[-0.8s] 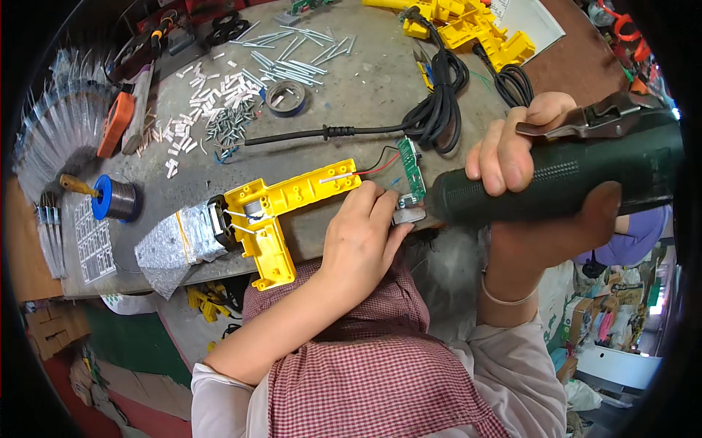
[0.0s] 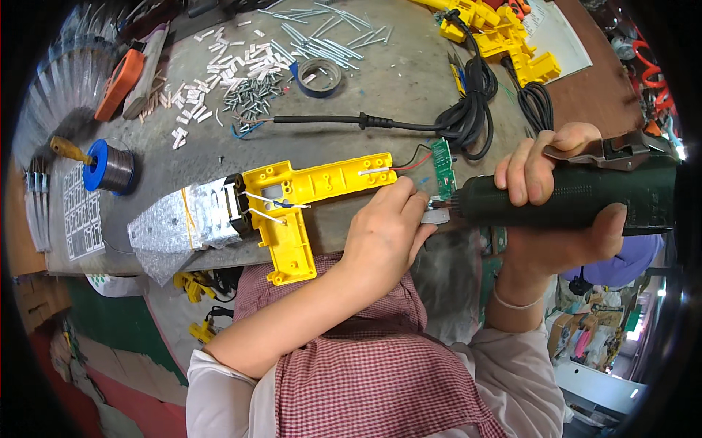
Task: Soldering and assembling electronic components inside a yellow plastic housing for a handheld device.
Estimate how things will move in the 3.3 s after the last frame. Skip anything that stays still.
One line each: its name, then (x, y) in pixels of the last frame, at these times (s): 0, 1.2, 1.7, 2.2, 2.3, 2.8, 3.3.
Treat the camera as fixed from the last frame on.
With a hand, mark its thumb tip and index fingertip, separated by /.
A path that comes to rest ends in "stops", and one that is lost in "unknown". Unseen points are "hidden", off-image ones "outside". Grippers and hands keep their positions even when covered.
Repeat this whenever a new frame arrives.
dark green electric screwdriver: (562, 195) (581, 197) (589, 199) (530, 121) (530, 121) (550, 135) (550, 135)
green circuit board with wires: (443, 168) (445, 174) (446, 176) (446, 176) (446, 176) (446, 176) (465, 183)
left hand: (427, 230)/(426, 198) (437, 221)/(435, 192) (428, 224)/(437, 206) (70, 213)/(65, 207) (74, 196)/(73, 196) (97, 164)/(98, 156) (77, 160)/(76, 150)
right hand: (638, 222)/(560, 130) (647, 222)/(589, 126) (669, 221)/(647, 139) (538, 145)/(546, 119) (536, 145)/(542, 119) (481, 155)/(483, 157) (470, 200)/(484, 186)

